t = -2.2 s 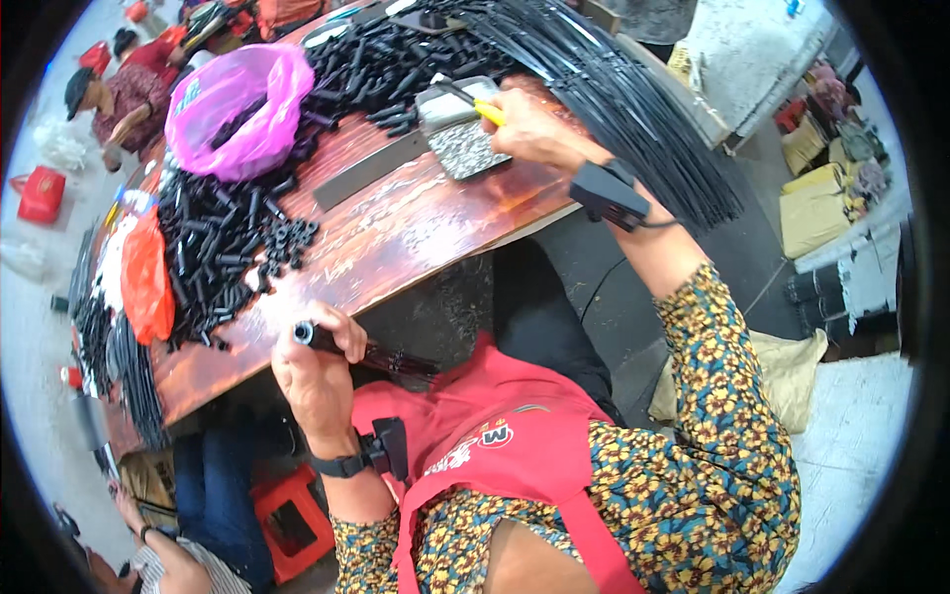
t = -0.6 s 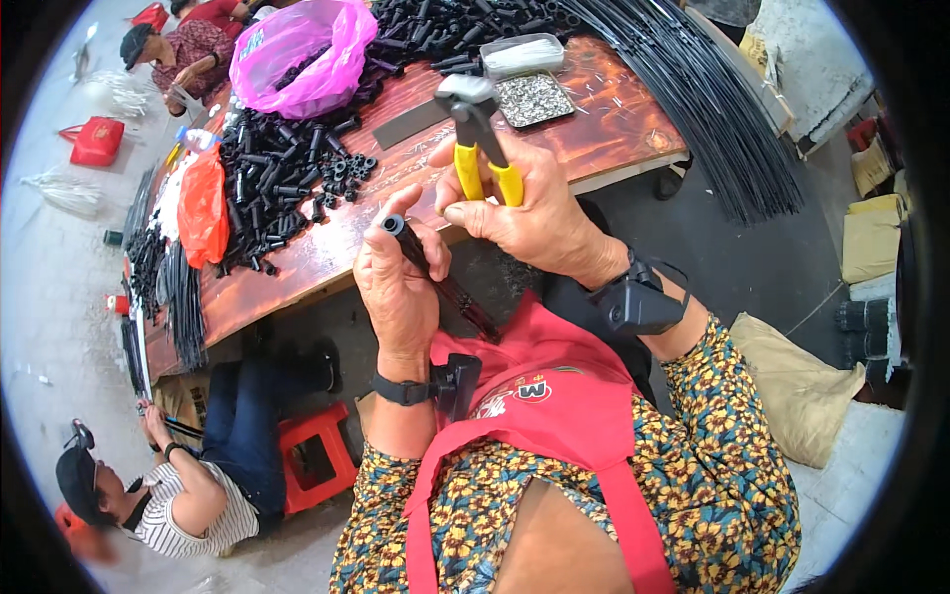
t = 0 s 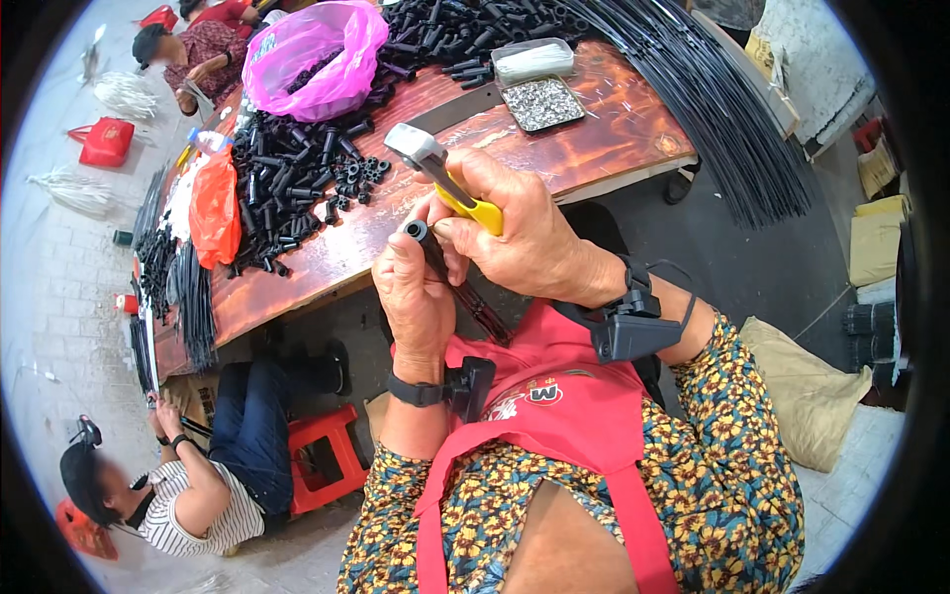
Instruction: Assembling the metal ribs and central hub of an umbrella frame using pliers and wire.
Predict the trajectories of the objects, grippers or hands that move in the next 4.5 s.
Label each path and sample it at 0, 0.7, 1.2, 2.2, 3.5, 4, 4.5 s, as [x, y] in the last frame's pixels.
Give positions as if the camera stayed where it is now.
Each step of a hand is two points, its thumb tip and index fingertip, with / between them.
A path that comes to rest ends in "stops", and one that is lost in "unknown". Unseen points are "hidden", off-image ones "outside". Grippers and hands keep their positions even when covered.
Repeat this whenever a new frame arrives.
yellow-handled pliers: [457, 192] [459, 174] [482, 242] [455, 246] [443, 224] [505, 152] [504, 165]
umbrella rib assembly with black hub: [457, 282] [458, 291] [441, 298] [440, 299] [380, 306] [353, 389] [338, 437]
left hand: [387, 233]/[428, 194] [393, 247]/[446, 188] [360, 236]/[446, 214] [354, 239]/[431, 213] [243, 278]/[311, 222] [145, 457]/[157, 428] [248, 396]/[269, 395]
right hand: [443, 232]/[429, 178] [446, 244]/[441, 231] [509, 243]/[509, 223] [492, 231]/[484, 211] [474, 226]/[483, 202] [502, 168]/[520, 156] [666, 73]/[685, 61]

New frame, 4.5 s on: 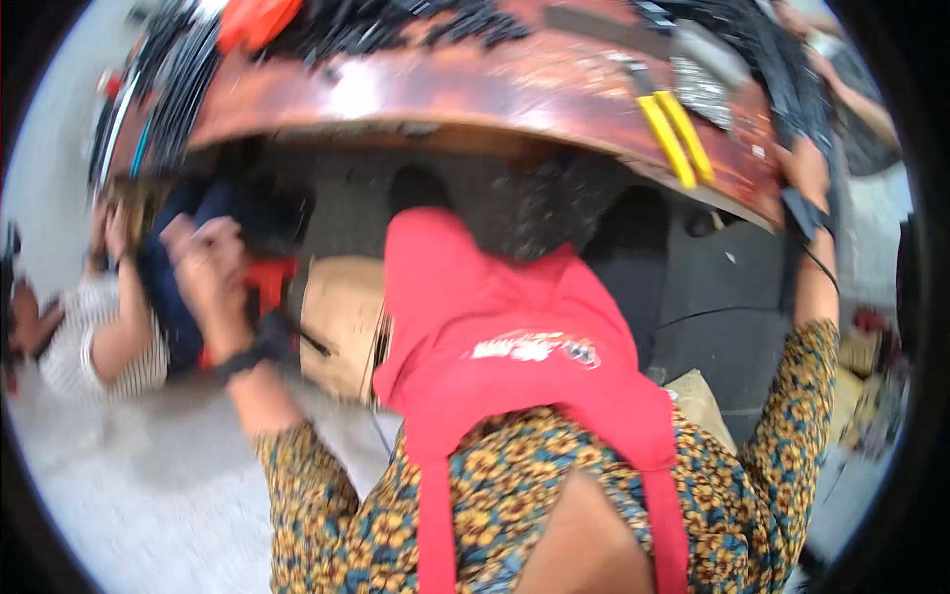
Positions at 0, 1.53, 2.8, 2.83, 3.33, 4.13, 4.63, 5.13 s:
yellow-handled pliers: [663, 116] [663, 116] [663, 116] [656, 117] [642, 106] stops
bundle of black umbrella ribs: hidden [769, 143] [834, 87] [831, 81] [817, 88] [624, 52] [673, 46] [637, 20]
left hand: [189, 232]/[216, 238] [351, 188]/[341, 170] [630, 154]/[643, 123] [640, 159]/[653, 126] [643, 178]/[659, 155] outside outside outside
right hand: [779, 146]/[797, 151] [758, 144]/[770, 147] unknown

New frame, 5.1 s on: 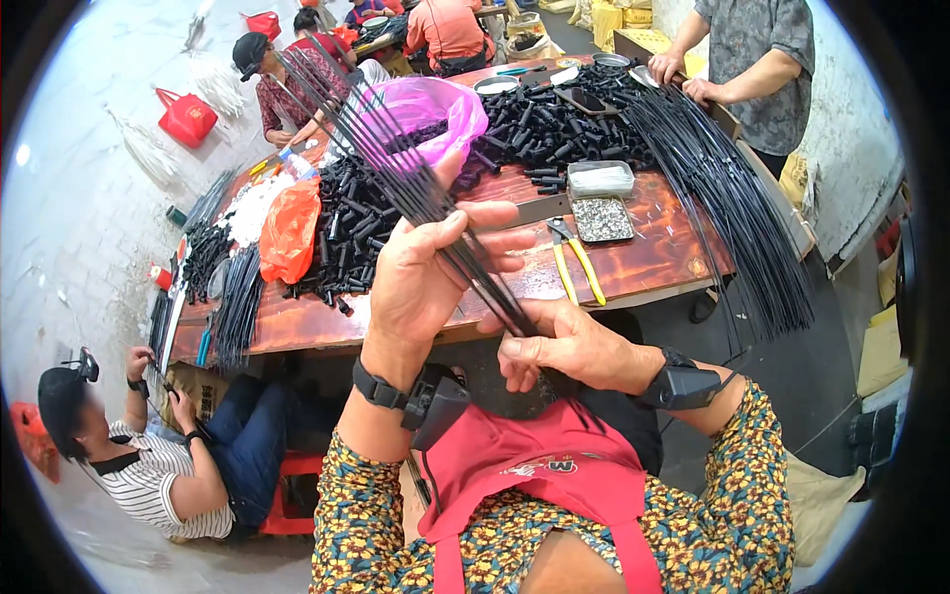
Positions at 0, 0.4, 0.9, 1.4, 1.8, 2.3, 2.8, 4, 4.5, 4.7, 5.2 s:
bundle of black umbrella ribs: [468, 260] [474, 239] [476, 223] [489, 228] [489, 234] [489, 226] [485, 229] [419, 278] [433, 276] [437, 278] [450, 280]
small bunch of black umbrella ribs: hidden hidden hidden [542, 200] [546, 236] [549, 215] [540, 220] [681, 198] [685, 210] hidden hidden
left hand: [443, 202]/[456, 158] [466, 205]/[477, 152] [478, 193]/[494, 157] [495, 191]/[514, 156] [504, 196]/[524, 161] [507, 195]/[529, 161] [501, 196]/[521, 164] [410, 238]/[419, 198] [420, 241]/[424, 189] [425, 241]/[432, 191] [437, 242]/[446, 189]
right hand: [507, 345]/[483, 332] [510, 314]/[486, 303] [521, 281]/[515, 279] [552, 251]/[554, 268] [548, 257]/[552, 275] [552, 250]/[563, 267] [545, 257]/[558, 274] [639, 100]/[641, 113] [691, 230]/[703, 211] [710, 222]/[711, 218] [705, 263]/[710, 258]

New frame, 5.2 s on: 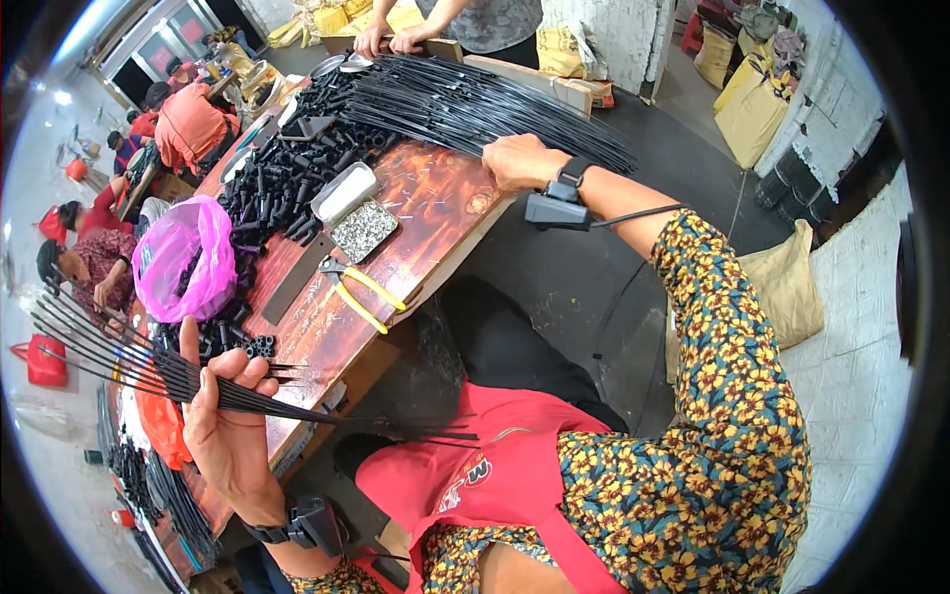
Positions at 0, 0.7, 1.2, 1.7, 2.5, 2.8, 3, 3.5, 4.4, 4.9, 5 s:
bundle of black umbrella ribs: [242, 396] [260, 380] [254, 383] [227, 382] [250, 342] [251, 369] [268, 399] [308, 374] [278, 350] [271, 347] [269, 341]
left hand: [201, 378]/[194, 322] [234, 367]/[230, 303] [221, 361]/[235, 313] [206, 358]/[221, 307] [316, 371]/[332, 345] [339, 389]/[338, 362] [316, 409]/[314, 389] [285, 381]/[265, 339] [235, 316]/[246, 299] [239, 333]/[252, 314] [237, 334]/[251, 313]
right hand: [494, 187]/[497, 178] [319, 428]/[319, 435] [329, 426]/[328, 435] [321, 434]/[331, 428] [371, 422]/[358, 411] [385, 410]/[386, 404] [386, 399]/[385, 395] [409, 393]/[416, 385] [450, 373]/[446, 360] [353, 181]/[348, 176] [352, 184]/[348, 181]

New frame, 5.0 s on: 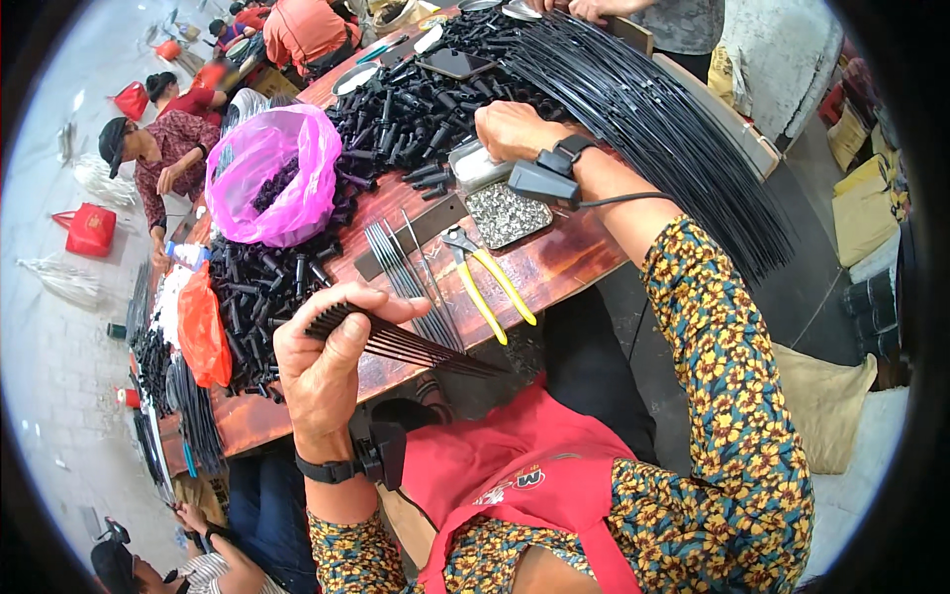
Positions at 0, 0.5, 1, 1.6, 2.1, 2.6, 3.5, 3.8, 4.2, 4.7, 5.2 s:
thin silver wire: hidden [478, 146] [371, 267] [353, 275] [349, 277] [348, 269] [363, 268] [365, 265] [359, 265] [345, 280] [348, 283]
left hand: [357, 323]/[376, 296] [359, 292]/[377, 269] [353, 285]/[373, 259] [352, 291]/[369, 260] [354, 288]/[374, 262] [358, 287]/[374, 256] [383, 287]/[399, 254] [390, 291]/[404, 258] [386, 288]/[404, 260] [378, 292]/[398, 269] [366, 327]/[372, 246]
right hand: [495, 145]/[491, 139] [490, 141]/[490, 139] [434, 256]/[385, 260] [432, 254]/[378, 265] [430, 250]/[382, 266] [426, 242]/[365, 260] [405, 246]/[379, 256] [406, 241]/[383, 251] [402, 244]/[376, 249] [429, 270]/[410, 234] [402, 370]/[403, 339]

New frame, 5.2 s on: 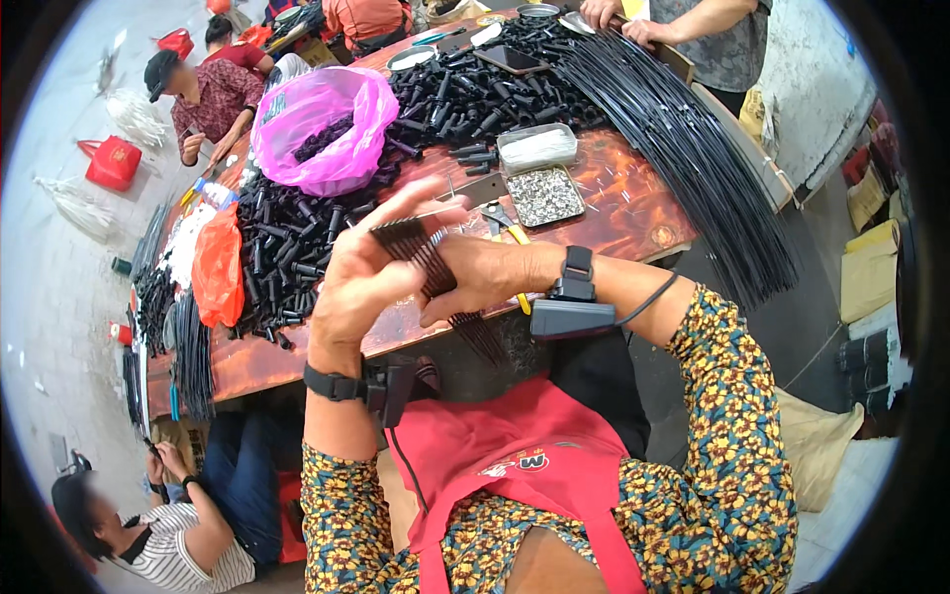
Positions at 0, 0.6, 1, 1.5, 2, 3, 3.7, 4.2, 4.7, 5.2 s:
bundle of black umbrella ribs: [435, 278] [436, 376] [451, 401] [434, 337] [439, 345] [451, 361] [449, 368] [451, 361] [452, 355] [454, 349]
thin silver wire: [398, 224] [435, 419] [434, 494] [379, 335] [383, 362] [393, 421] [402, 447] [403, 430] [403, 414] [403, 399]
thin silver wire: hidden hidden hidden hidden [529, 139] [442, 186] [435, 187] [434, 187] [424, 192] [429, 195]
left hand: [419, 257]/[432, 190] [476, 273]/[463, 224] [475, 261]/[454, 219] [478, 265]/[454, 223] unknown
right hand: [429, 323]/[433, 296] [441, 367]/[433, 349] [485, 390]/[462, 358] [550, 143]/[545, 139] [545, 128]/[543, 130] [476, 179]/[447, 179] [459, 175]/[438, 179] [459, 180]/[441, 183] [435, 180]/[421, 173] [555, 136]/[551, 134]

